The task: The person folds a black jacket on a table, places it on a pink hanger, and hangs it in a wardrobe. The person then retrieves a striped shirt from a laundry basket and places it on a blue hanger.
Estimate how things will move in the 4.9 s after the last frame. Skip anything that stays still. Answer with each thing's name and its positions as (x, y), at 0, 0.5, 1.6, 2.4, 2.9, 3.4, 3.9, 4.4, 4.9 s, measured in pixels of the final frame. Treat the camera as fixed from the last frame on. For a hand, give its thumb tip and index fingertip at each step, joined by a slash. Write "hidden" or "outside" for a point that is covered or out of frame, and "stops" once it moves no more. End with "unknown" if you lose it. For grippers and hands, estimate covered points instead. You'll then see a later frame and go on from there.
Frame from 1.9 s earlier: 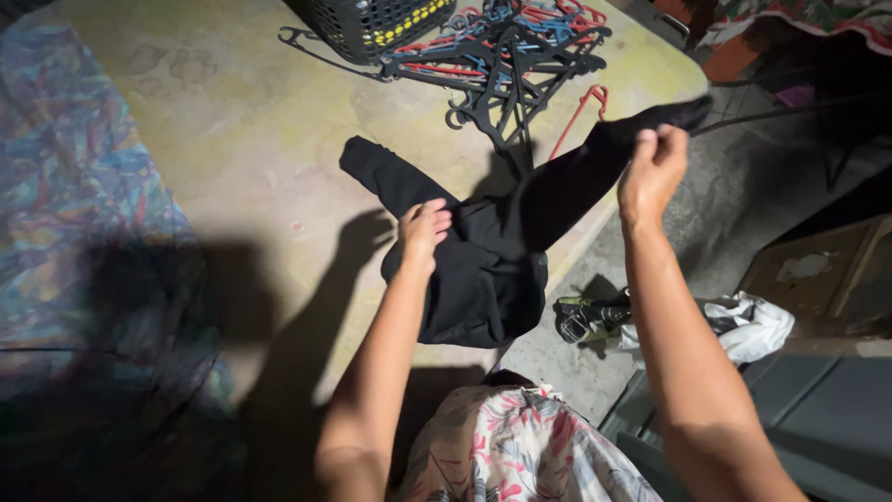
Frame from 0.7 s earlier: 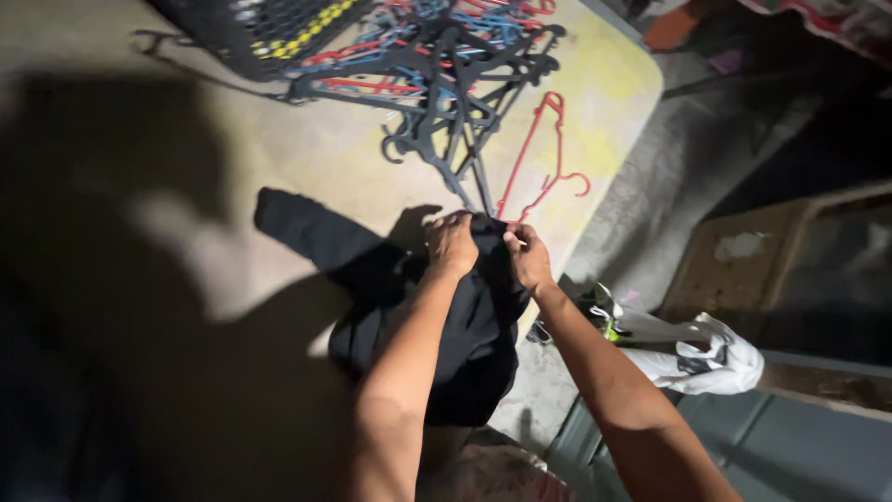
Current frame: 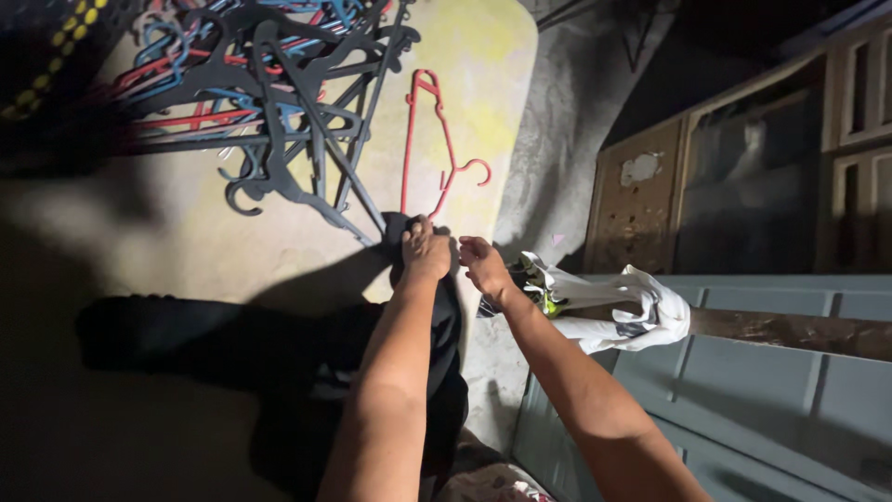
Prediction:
black jacket: (334, 370) (352, 380) outside outside outside outside outside outside outside
pink plastic hanger: (432, 160) (482, 159) (351, 416) outside (378, 427) (327, 450) (448, 438) (426, 341) outside
left hand: (443, 247)/(443, 239) (474, 259)/(463, 252) outside/(227, 491) unknown
right hand: (461, 251)/(459, 241) (467, 220)/(472, 210) (397, 472)/(393, 466) outside outside/(398, 489) outside outside (445, 423)/(454, 375) outside/(432, 480)

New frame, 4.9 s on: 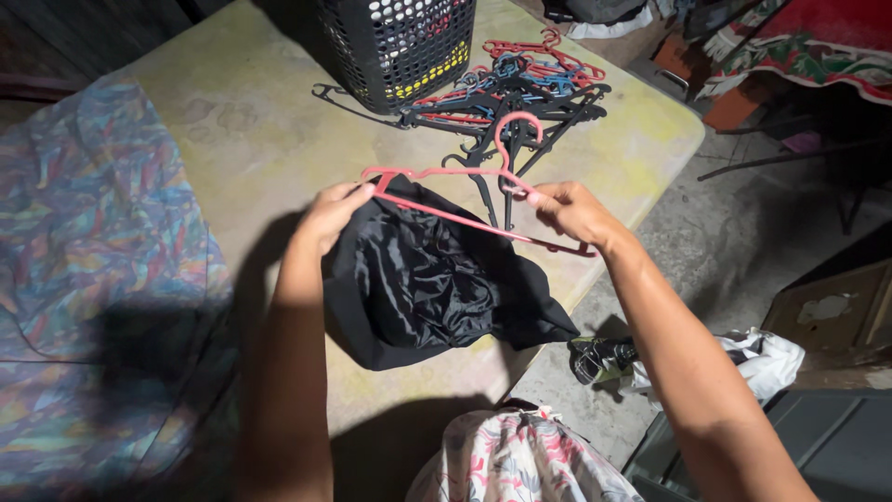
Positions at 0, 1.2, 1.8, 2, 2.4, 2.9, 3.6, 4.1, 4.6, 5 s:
black jacket: (432, 279) (431, 285) (446, 296) (449, 295) (455, 247) (452, 248) (431, 275) (432, 262) (421, 265) (421, 251)
pink plastic hanger: (481, 198) (507, 169) (405, 284) (421, 255) (454, 184) (482, 190) (478, 217) (455, 187) (453, 177) (448, 146)
left hand: (369, 189)/(374, 191) (354, 218)/(349, 220) (425, 222)/(430, 219) (418, 259)/(421, 244) (317, 171)/(312, 164) (367, 203)/(361, 183) (415, 225)/(406, 202) (413, 199)/(401, 178) (412, 184)/(408, 163) (412, 165)/(401, 146)
right hand: (531, 199)/(522, 204) (552, 210)/(554, 202) (463, 257)/(460, 271) (494, 226)/(488, 237) (528, 162)/(522, 172) (539, 181)/(540, 178) (508, 214)/(513, 215) (555, 167)/(558, 148) (472, 260)/(491, 209) (458, 261)/(500, 196)

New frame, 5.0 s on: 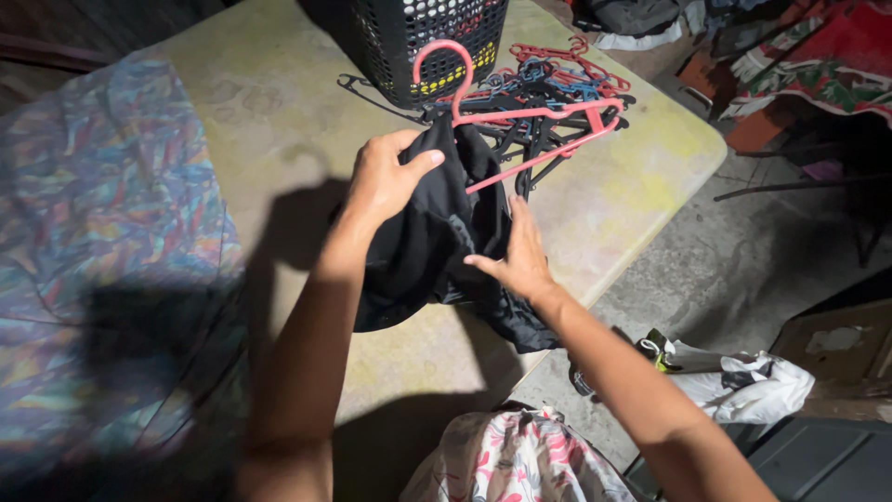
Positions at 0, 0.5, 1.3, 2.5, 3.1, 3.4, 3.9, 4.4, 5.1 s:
black jacket: (439, 244) (453, 253) (462, 238) (474, 182) (474, 269) (476, 272) (481, 271) (481, 272) (468, 266)
pink plastic hanger: (474, 142) (468, 177) (456, 130) (559, 144) (473, 174) (479, 170) stops
left hand: (440, 157)/(430, 138) (424, 172)/(417, 166) (425, 154)/(417, 142) (271, 161)/(297, 88) (421, 190)/(398, 173) (477, 235)/(475, 229) (508, 234)/(510, 229) (494, 234)/(498, 230) (463, 270)/(460, 268)
right hand: (473, 257)/(521, 197) (581, 187)/(575, 184) (557, 165)/(562, 121) (717, 101)/(710, 109) (573, 174)/(581, 160) (533, 290)/(531, 273) (526, 300)/(526, 282) (527, 293)/(526, 280) (474, 305)/(494, 298)

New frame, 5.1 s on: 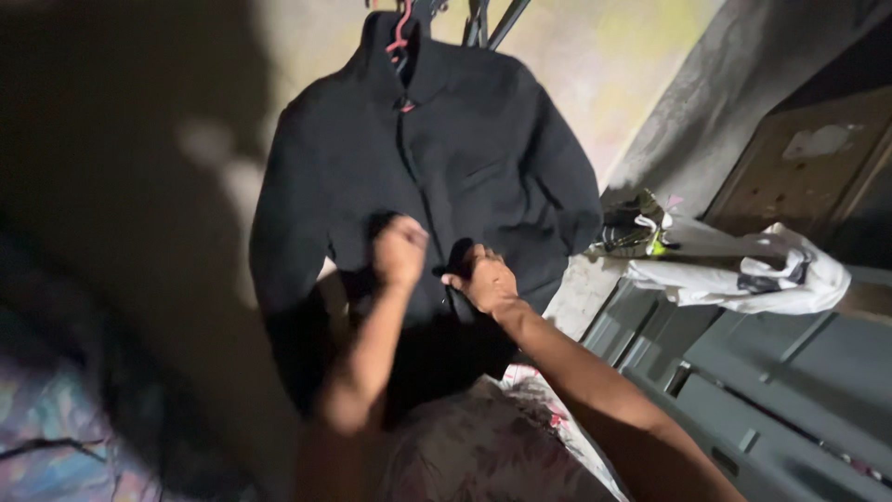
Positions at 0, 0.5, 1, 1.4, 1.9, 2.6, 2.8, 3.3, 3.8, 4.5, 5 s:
black jacket: (425, 223) (426, 222) (430, 241) (440, 263) (441, 270) (437, 268) (438, 267) (435, 251) (428, 248) (424, 217) (429, 214)
left hand: (420, 231)/(416, 229) (444, 303)/(440, 297) (441, 315)/(437, 305) (457, 308)/(452, 299) (474, 307)/(471, 297) (489, 293)/(475, 283) (477, 285)/(469, 278) (477, 286)/(469, 267) (441, 292)/(437, 284) (367, 113)/(354, 97) (369, 112)/(353, 96)
right hand: (448, 279)/(470, 259) (461, 317)/(482, 287) (515, 305)/(510, 300) (510, 307)/(506, 307) (499, 309)/(490, 301) (492, 289)/(492, 282) (484, 299)/(487, 290) (498, 274)/(496, 278) (518, 236)/(507, 237) (507, 156)/(504, 153) (519, 152)/(518, 154)

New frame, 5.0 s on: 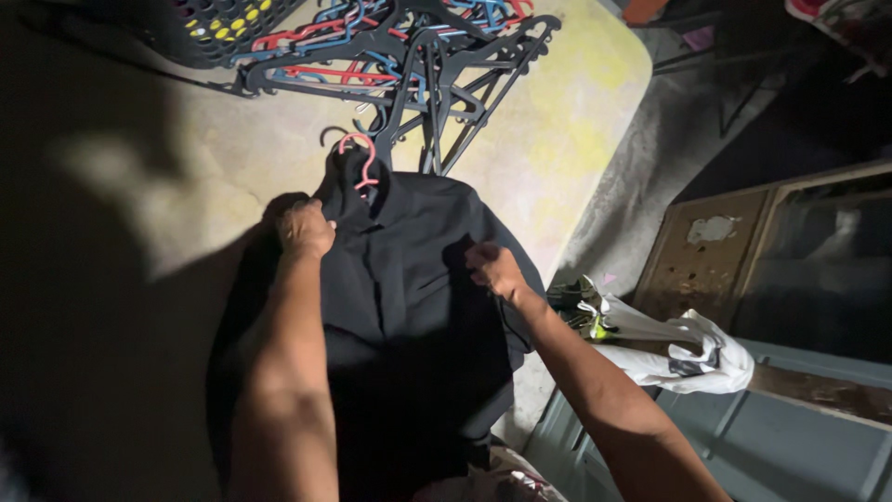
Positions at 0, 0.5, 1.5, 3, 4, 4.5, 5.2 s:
black jacket: (390, 314) (396, 373) (421, 496) outside outside outside outside
pink plastic hanger: (367, 184) (381, 243) (433, 373) (448, 399) (461, 460) (497, 397) (496, 349)
left hand: (332, 222)/(317, 208) (323, 280)/(299, 264) (342, 419)/(314, 392) (435, 477)/(404, 422) (389, 435)/(358, 433) outside outside
right hand: (471, 255)/(470, 256) (435, 268)/(470, 232) (549, 353)/(580, 322) (552, 328)/(545, 320) (522, 417)/(514, 409) (584, 324)/(566, 330) outside/(825, 289)

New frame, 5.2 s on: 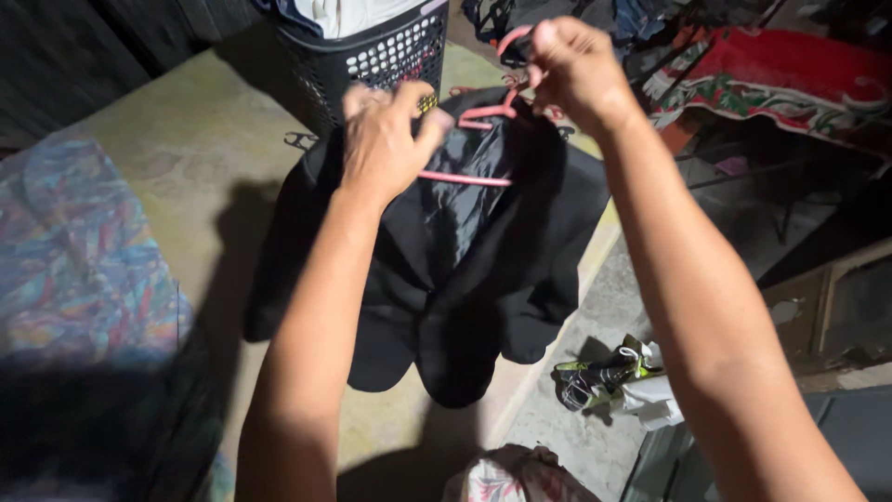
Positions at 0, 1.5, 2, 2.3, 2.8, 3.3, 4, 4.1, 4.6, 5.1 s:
black jacket: (439, 251) (404, 176) (431, 178) (444, 184) (482, 189) (568, 193) (641, 300) (647, 306) (692, 335) (802, 433)
pink plastic hanger: (481, 139) (362, 57) (428, 66) (418, 85) (535, 87) (599, 109) (699, 208) (713, 222) (795, 272) outside
left hand: (447, 131)/(426, 96) (331, 21)/outside unknown
right hand: (545, 26)/(533, 51) (619, 240)/(625, 224) (553, 90)/(572, 81) (561, 70)/(587, 61) (674, 76)/(679, 64) (760, 130)/(767, 119) (788, 295)/(782, 287) (790, 319)/(783, 311) (854, 395)/(846, 385) outside

